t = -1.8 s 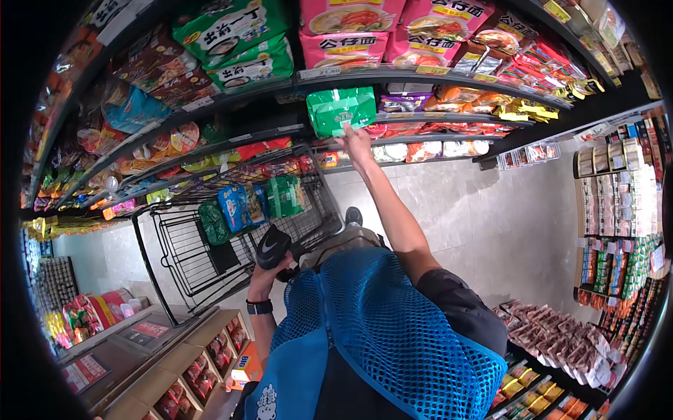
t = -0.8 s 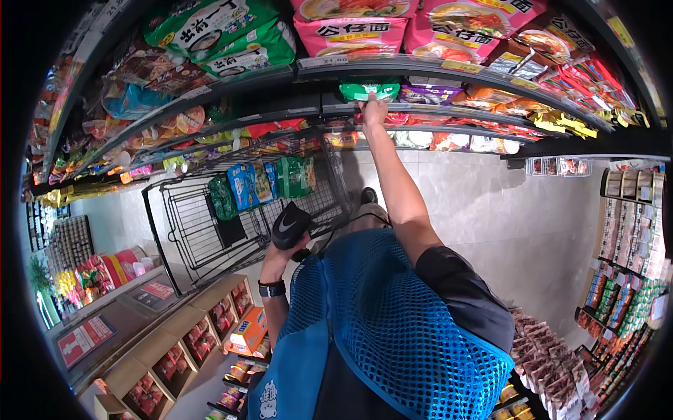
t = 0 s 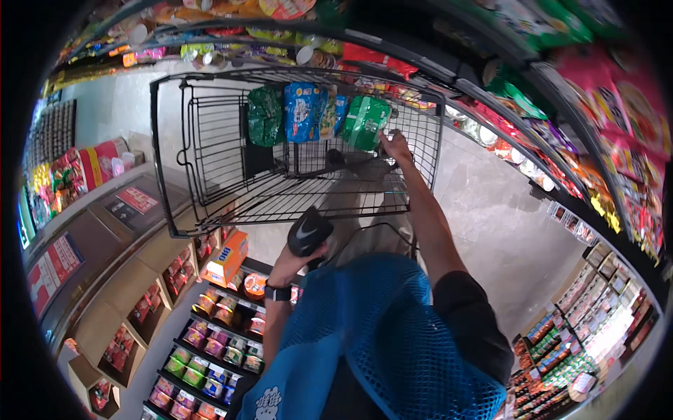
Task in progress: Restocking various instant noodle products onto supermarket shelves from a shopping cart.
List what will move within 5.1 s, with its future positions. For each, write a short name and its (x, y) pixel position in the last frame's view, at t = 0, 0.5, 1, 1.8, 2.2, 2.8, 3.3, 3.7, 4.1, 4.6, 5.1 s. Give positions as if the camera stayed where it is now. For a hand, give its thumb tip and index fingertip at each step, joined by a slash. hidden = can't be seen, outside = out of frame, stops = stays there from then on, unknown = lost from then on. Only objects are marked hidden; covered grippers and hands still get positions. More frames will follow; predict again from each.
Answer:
bright green noodle multipack: (365, 122) (361, 137) (399, 173) (528, 134) (534, 125) (534, 123) (538, 109) (537, 105) (522, 95) (533, 101) (517, 90)
black handheld barcode scanner: (308, 231) (263, 221) (303, 201) (326, 198) (356, 198) (365, 194) (350, 190) (336, 193) (345, 193) (360, 183) (346, 190)
left hand: (323, 251)/(320, 241) (277, 242)/(276, 229) (311, 231)/(313, 216) (341, 227)/(341, 213) (371, 223)/(370, 213) (378, 218)/(377, 211) (365, 217)/(364, 208) (355, 215)/(354, 205) (360, 217)/(361, 210) (372, 210)/(371, 203) (363, 214)/(362, 206)
right hand: (377, 130)/(392, 133) (377, 141)/(379, 146) (431, 198)/(423, 193) (521, 156)/(517, 147) (533, 137)/(525, 125) (544, 136)/(532, 121) (544, 101)/(540, 101) (540, 98)/(532, 101) (538, 90)/(538, 86) (540, 98)/(533, 94) (516, 88)/(508, 82)

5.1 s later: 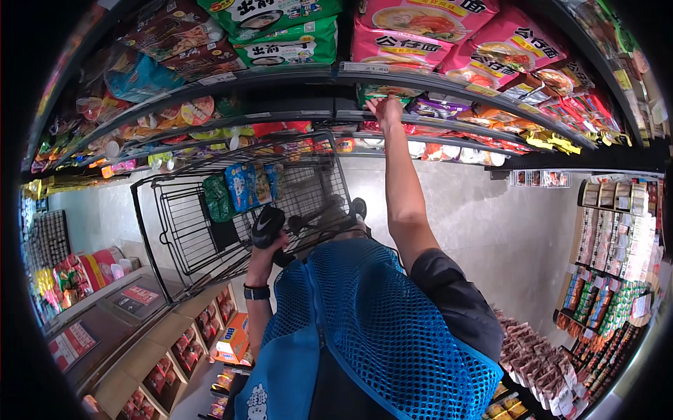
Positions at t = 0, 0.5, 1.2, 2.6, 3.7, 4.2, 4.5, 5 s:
blue noodle multipack: (241, 186) (241, 186) (241, 186) (243, 186) (304, 109) (327, 95) (322, 95) (301, 99)
black handheld barcode scanner: (267, 226) (269, 226) (263, 233) (235, 272) (244, 241) (235, 255) (238, 254) (259, 260)
left hand: (285, 239)/(284, 234) (286, 239)/(285, 237) (281, 243)/(280, 239) (246, 277)/(245, 273) (257, 259)/(256, 251) (251, 266)/(248, 259) (256, 263)/(254, 258) (278, 271)/(274, 263)
right hand: (388, 92)/(380, 92) (392, 99)/(388, 93) (395, 81)/(380, 78) (247, 182)/(265, 181) (325, 113)/(320, 109) (338, 93)/(335, 97) (336, 103)/(330, 104) (307, 205)/(308, 208)

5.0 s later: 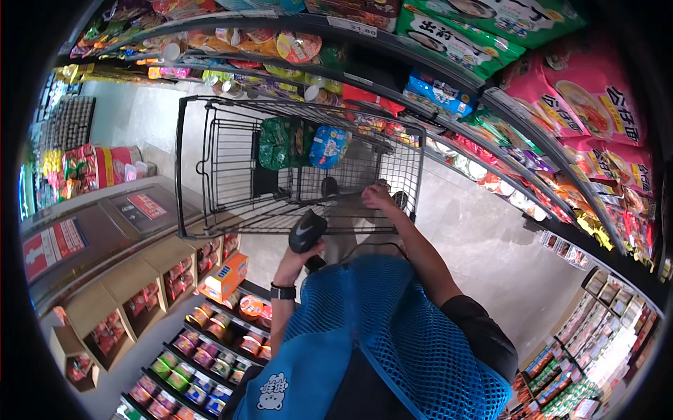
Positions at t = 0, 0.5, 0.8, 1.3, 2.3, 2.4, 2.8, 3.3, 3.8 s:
blue noodle multipack: (329, 147) (329, 148) (330, 156) (362, 184) (448, 111) (448, 111) (453, 98) (449, 91) (448, 92)
black handheld barcode scanner: (306, 231) (284, 236) (279, 229) (302, 211) (302, 202) (303, 199) (309, 198) (308, 202) (303, 208)
left hand: (323, 250)/(321, 239) (290, 250)/(288, 228) (284, 243)/(284, 226) (311, 230)/(314, 221) (314, 225)/(313, 217) (313, 222)/(312, 215) (318, 221)/(320, 215) (318, 223)/(317, 218) (317, 228)/(316, 220)
right hand: (365, 186)/(363, 189) (337, 151)/(346, 161) (345, 162)/(350, 169) (393, 200)/(387, 195) (459, 125)/(449, 114) (463, 122)/(450, 110) (459, 101)/(451, 97) (472, 98)/(456, 95) (452, 122)/(445, 120)

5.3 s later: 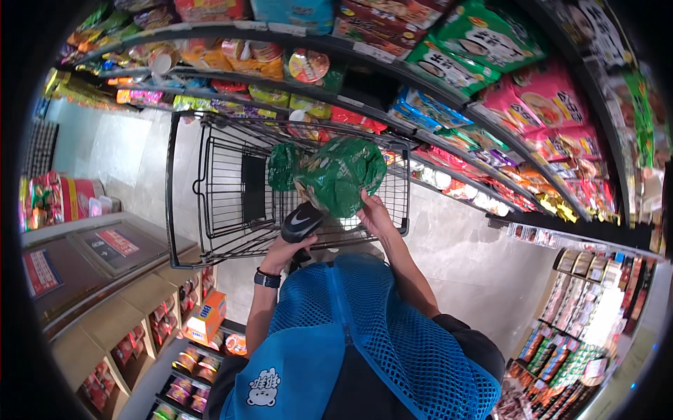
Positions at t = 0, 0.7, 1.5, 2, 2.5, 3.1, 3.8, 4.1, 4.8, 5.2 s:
dark green noodle multipack: (342, 175) (371, 98) (372, 87) (367, 92) stops
dark green noodle multipack: (282, 167) (282, 167) (282, 167) (282, 167) (288, 176) (362, 189) (372, 99) (380, 90) stops
black handheld barcode scanner: (301, 222) (272, 225) (269, 218) (270, 234) (270, 256) (312, 232) (289, 233) (287, 218) (280, 228) (285, 231)
left hand: (312, 241)/(310, 236) (286, 241)/(285, 235) (281, 234)/(281, 230) (282, 247)/(282, 243) (282, 264)/(278, 255) (322, 253)/(321, 244) (303, 251)/(296, 231) (296, 238)/(295, 221) (288, 248)/(285, 229) (295, 249)/(292, 235)
right hand: (364, 190)/(358, 192) (375, 114)/(372, 106) (377, 97)/(372, 94) (309, 174)/(311, 184) (293, 173)/(302, 180) (384, 201)/(382, 208) (379, 118)/(369, 110) (394, 101)/(380, 91) (379, 88)/(375, 102) (410, 91)/(390, 98)

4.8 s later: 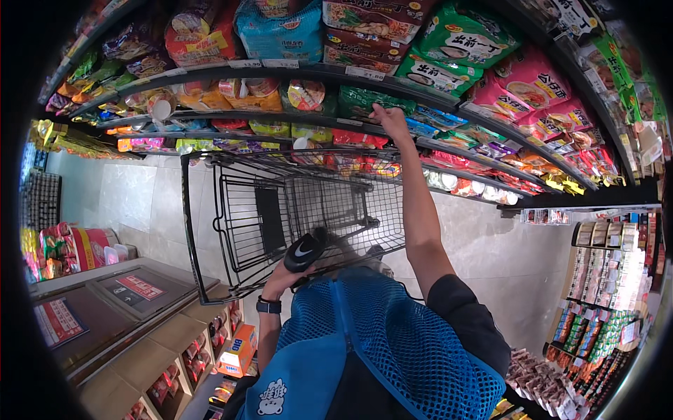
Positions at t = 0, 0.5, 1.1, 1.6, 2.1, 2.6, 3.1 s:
black wire shopping cart: (299, 218) (299, 218) (299, 218) (299, 218) (305, 208) (299, 214) (321, 227)
black handheld barcode scanner: (304, 252) (310, 254) (312, 249) (309, 247) (339, 259) (414, 317) (459, 344)
left hand: (315, 270)/(308, 253) (322, 269)/(317, 257) (322, 267)/(318, 257) (319, 265)/(313, 254) (355, 275)/(346, 260) (428, 324)/(415, 312) (472, 337)/(463, 337)
right hand: (374, 105)/(373, 119) (403, 103)/(386, 112) (390, 93)/(364, 83) (385, 140)/(372, 139) (404, 213)/(413, 206) (403, 215)/(401, 212) (418, 237)/(413, 232)

